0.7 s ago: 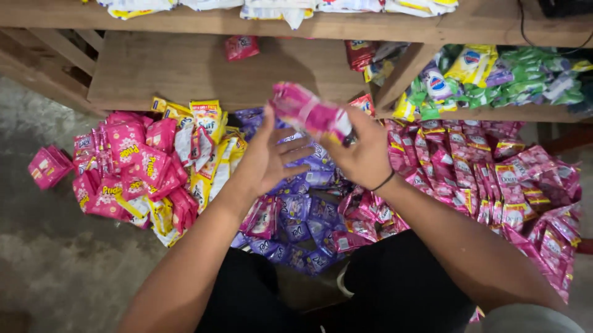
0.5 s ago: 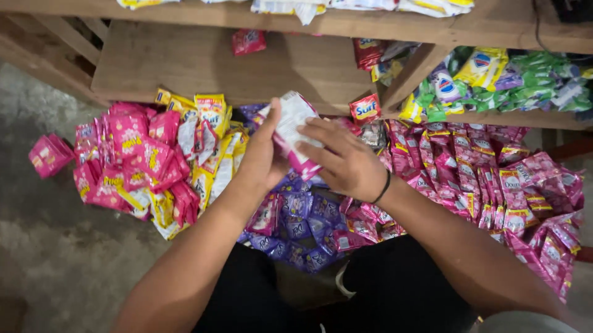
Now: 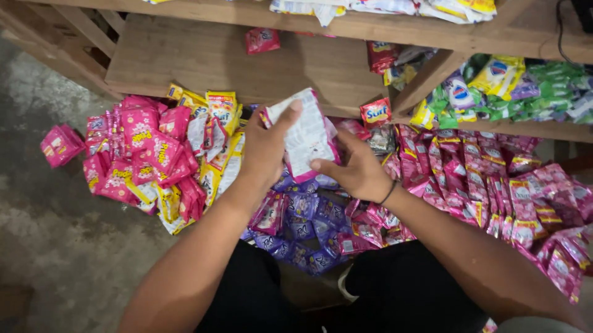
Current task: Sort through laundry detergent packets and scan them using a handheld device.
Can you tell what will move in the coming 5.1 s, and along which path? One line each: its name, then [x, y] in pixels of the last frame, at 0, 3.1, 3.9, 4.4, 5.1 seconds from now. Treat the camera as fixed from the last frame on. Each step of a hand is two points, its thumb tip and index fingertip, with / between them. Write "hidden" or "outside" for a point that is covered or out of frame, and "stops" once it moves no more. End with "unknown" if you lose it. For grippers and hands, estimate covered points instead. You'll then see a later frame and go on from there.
stack of pink and white Surf packets: [270, 213] [270, 213] [277, 218] [328, 182] [351, 142]
left hand: [297, 108]/[293, 102] [253, 130]/[246, 128] [268, 214]/[265, 192] [321, 191]/[303, 159] [319, 136]/[294, 123]
right hand: [313, 168]/[312, 137] [336, 216]/[320, 187] [339, 210]/[329, 181] [332, 211]/[328, 165] [332, 165]/[337, 139]

